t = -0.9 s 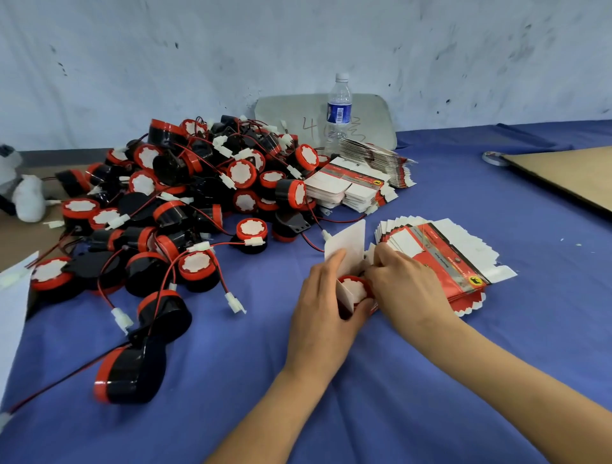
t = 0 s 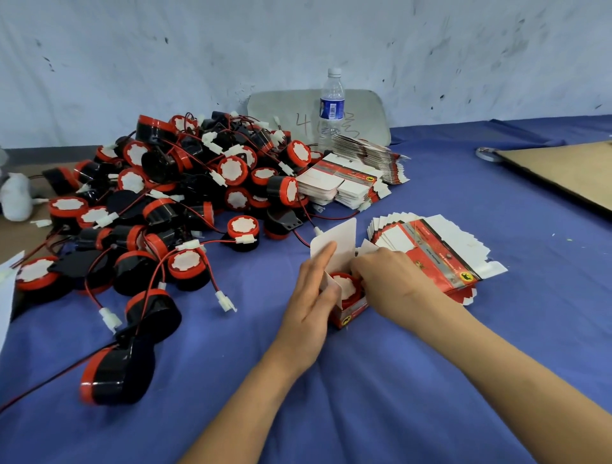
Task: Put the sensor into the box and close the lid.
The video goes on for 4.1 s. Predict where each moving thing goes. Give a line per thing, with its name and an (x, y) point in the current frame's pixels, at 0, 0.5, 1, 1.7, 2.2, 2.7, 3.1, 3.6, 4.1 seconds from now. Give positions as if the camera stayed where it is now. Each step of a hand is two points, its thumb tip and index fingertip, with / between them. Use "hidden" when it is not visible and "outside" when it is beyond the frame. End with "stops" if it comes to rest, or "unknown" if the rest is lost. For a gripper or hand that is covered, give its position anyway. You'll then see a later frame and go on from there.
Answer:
small red cardboard box: (349, 296) (351, 293) (355, 305) (348, 311) (343, 310) (350, 307) (343, 311) (350, 307) (351, 305)
left hand: (336, 282)/(337, 244) (332, 285)/(338, 227) (338, 291)/(353, 278) (340, 308)/(347, 281) (334, 298)/(345, 277) (334, 306)/(342, 283) (334, 314)/(336, 276) (334, 315)/(344, 286) (340, 309)/(345, 291)
right hand: (367, 270)/(354, 272) (381, 257)/(370, 244) (357, 288)/(340, 257) (346, 304)/(339, 281) (347, 300)/(339, 276) (348, 310)/(335, 290) (359, 314)/(337, 290) (369, 312)/(361, 310) (369, 308)/(355, 293)

